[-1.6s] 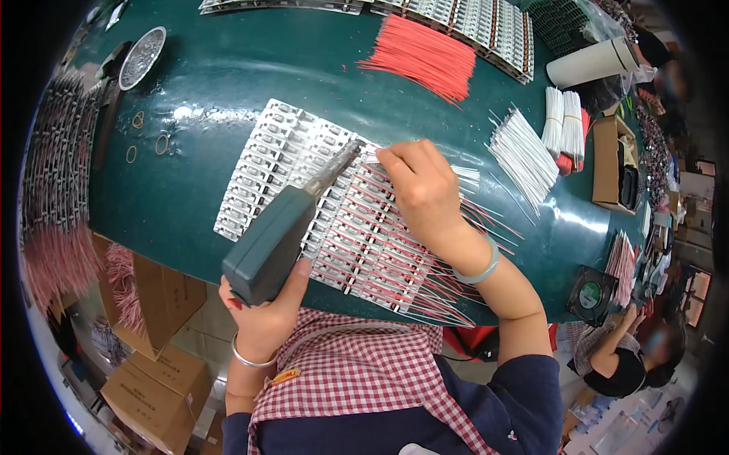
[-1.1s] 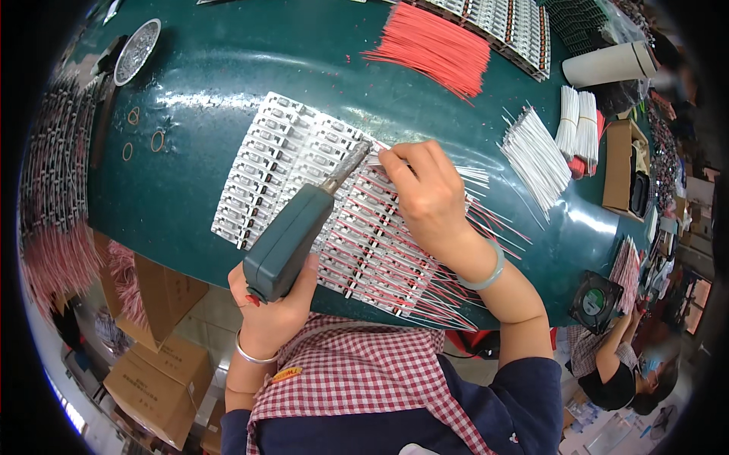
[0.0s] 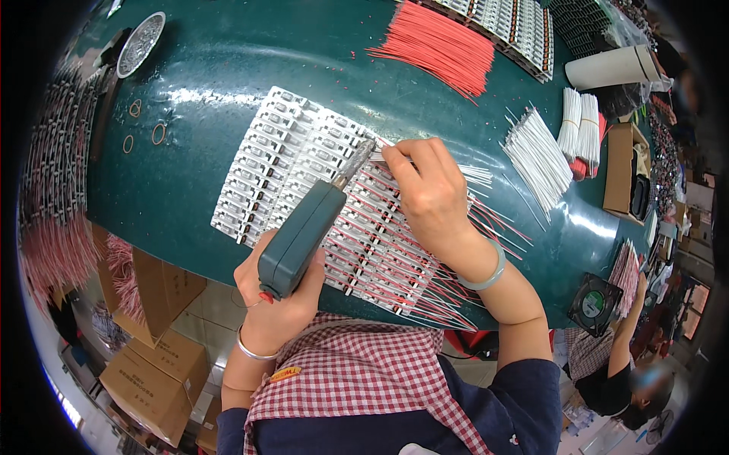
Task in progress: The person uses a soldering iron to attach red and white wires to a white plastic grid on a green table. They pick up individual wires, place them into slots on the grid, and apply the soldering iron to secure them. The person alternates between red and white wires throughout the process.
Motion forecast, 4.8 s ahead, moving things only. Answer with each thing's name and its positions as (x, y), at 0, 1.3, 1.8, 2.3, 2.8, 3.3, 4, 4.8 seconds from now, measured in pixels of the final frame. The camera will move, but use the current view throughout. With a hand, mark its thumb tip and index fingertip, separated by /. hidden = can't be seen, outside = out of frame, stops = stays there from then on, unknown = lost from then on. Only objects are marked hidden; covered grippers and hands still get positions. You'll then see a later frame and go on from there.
dark green soldering gun: (310, 222) (300, 236) (309, 237) (290, 244) (295, 249) (305, 250) (287, 259) (291, 265)
small bunch of white wires: hidden (464, 184) (463, 182) (463, 184) (460, 192) (458, 193) (453, 203) (451, 203)
left hand: (317, 253)/(309, 241) (312, 266)/(303, 251) (314, 265)/(306, 257) (306, 275)/(296, 260) (308, 275)/(298, 264) (307, 277)/(300, 270) (302, 288)/(290, 273) (303, 291)/(293, 281)

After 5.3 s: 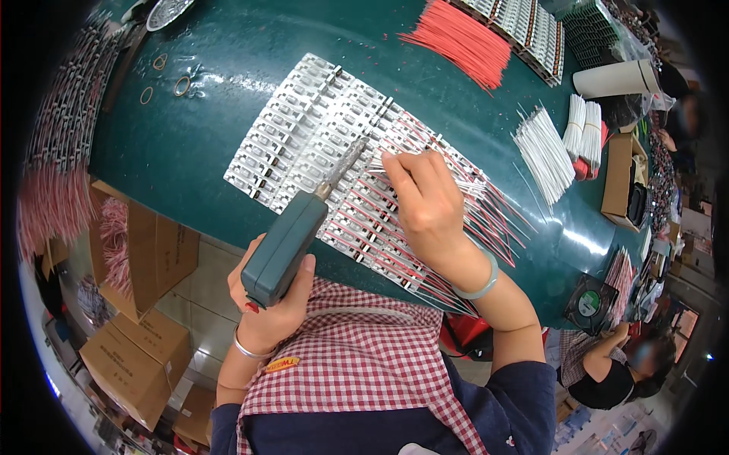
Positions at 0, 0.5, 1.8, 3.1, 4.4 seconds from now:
dark green soldering gun: (295, 231) (308, 233) (301, 244) (297, 256) (293, 263)
small bunch of white wires: (462, 185) (461, 186) (455, 194) (449, 204) (445, 213)
left hand: (307, 260)/(297, 244) (312, 261)/(302, 249) (306, 274)/(298, 262) (302, 282)/(293, 269) (299, 290)/(291, 277)
right hand: (401, 187)/(394, 156) (394, 185)/(390, 159) (387, 195)/(383, 171) (381, 206)/(376, 180) (376, 213)/(370, 192)

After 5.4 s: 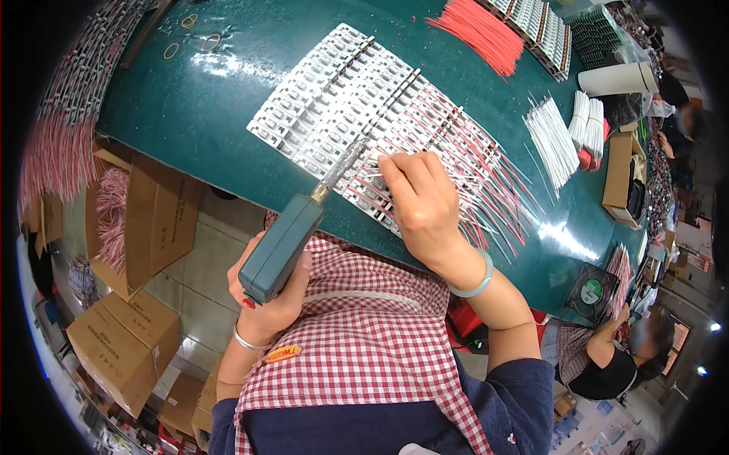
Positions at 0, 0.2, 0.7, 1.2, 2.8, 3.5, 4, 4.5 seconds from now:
dark green soldering gun: (292, 231) (296, 232) (296, 234) (287, 241) (285, 250) (284, 251) (295, 251) (277, 257)
small bunch of white wires: (460, 185) (459, 185) (457, 185) (457, 191) (446, 197) stops
left hand: (303, 260)/(295, 240) (303, 261)/(295, 242) (304, 261)/(296, 246) (299, 267)/(289, 245) (296, 276)/(286, 261) (294, 280)/(287, 268) (299, 275)/(292, 268) (295, 281)/(285, 266)
right hand: (396, 182)/(387, 160) (394, 182)/(386, 159) (393, 183)/(385, 160) (396, 187)/(385, 166) (387, 199)/(373, 178) stops

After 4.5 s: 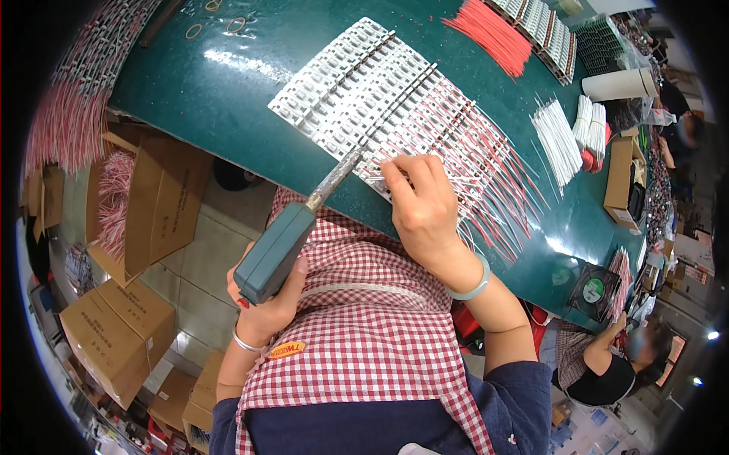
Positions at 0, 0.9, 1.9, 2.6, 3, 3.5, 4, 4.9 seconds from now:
dark green soldering gun: (285, 237) (291, 245) (289, 253) (285, 254) (291, 251) (276, 251) (231, 217) (242, 150)
small bunch of white wires: (457, 183) (450, 189) (446, 194) (445, 193) (446, 194) (445, 193) (560, 148) hidden
left hand: (302, 263)/(293, 246) (299, 271)/(291, 256) (297, 277)/(289, 262) (295, 279)/(288, 263) (299, 275)/(290, 262) (292, 276)/(281, 260) (258, 241)/(243, 217) (267, 184)/(249, 152)
right hand: (397, 182)/(387, 162) (391, 188)/(379, 170) (384, 192)/(376, 176) (382, 190)/(377, 176) (385, 193)/(378, 177) (381, 200)/(378, 178) (541, 147)/(542, 136) (484, 45)/(479, 39)

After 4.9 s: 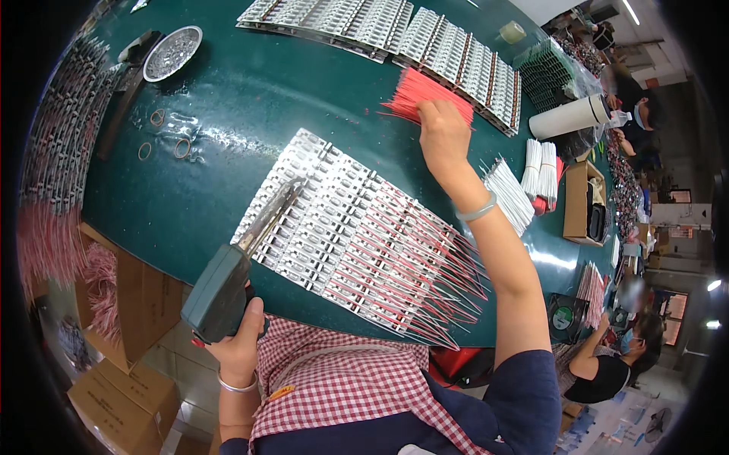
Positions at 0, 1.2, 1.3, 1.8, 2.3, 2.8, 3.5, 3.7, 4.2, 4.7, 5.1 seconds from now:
dark green soldering gun: (224, 276) (225, 228) (237, 227) (276, 215) (286, 214) (270, 221) (276, 227) (279, 227) (264, 234) (268, 239) (273, 237)
small bunch of red wires: (433, 111) (434, 142) (410, 158) (388, 174) (388, 174) (387, 174) (383, 180) (384, 179) (384, 178) (378, 186) (379, 187)
left hand: (252, 302)/(231, 278) (257, 261)/(241, 234) (264, 257)/(249, 233) (287, 245)/(278, 232) (291, 241)/(285, 230) (285, 251)/(276, 234) (283, 254)/(279, 239) (284, 255)/(278, 240) (277, 259)/(269, 245) (277, 266)/(270, 252) (276, 265)/(271, 253)
right hand: (426, 118)/(421, 112) (401, 151)/(393, 140) (383, 162)/(374, 150) (363, 178)/(356, 159) (363, 180)/(355, 160) (364, 181)/(356, 159) (358, 186)/(351, 165) (358, 186)/(351, 165) (358, 186)/(351, 164) (352, 194)/(347, 172) (352, 195)/(346, 173)

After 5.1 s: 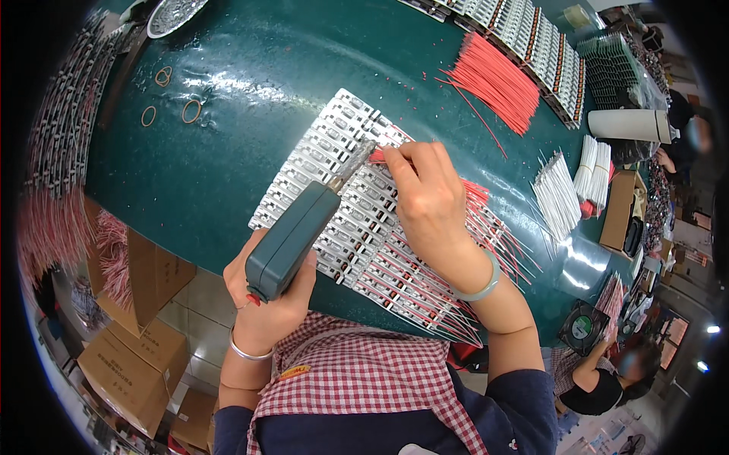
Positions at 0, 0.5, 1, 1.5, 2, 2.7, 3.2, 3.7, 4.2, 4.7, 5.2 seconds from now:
dark green soldering gun: (303, 223) (289, 230) (292, 236) (296, 235) (279, 242) (284, 246) (271, 253) (270, 257) (279, 257) (258, 266) (267, 267)
small bunch of red wires: (432, 172) (430, 171) (425, 180) (425, 178) (425, 177) (416, 184) (413, 182) (410, 192) (409, 193) (408, 191) (396, 200)
left hand: (306, 255)/(300, 242) (299, 261)/(290, 246) (299, 266)/(291, 250) (299, 266)/(290, 255) (290, 272)/(282, 256) (291, 275)/(284, 263) (283, 281)/(277, 267) (281, 287)/(272, 270) (282, 285)/(274, 273) (273, 292)/(260, 275) (277, 294)/(266, 280)
right hand: (399, 177)/(395, 151) (397, 176)/(394, 150) (391, 181)/(388, 159) (393, 184)/(388, 157) (393, 182)/(388, 159) (387, 194)/(379, 166) (382, 192)/(377, 166) (379, 201)/(372, 177) (377, 205)/(368, 176) (373, 202)/(368, 176) (366, 211)/(359, 185)

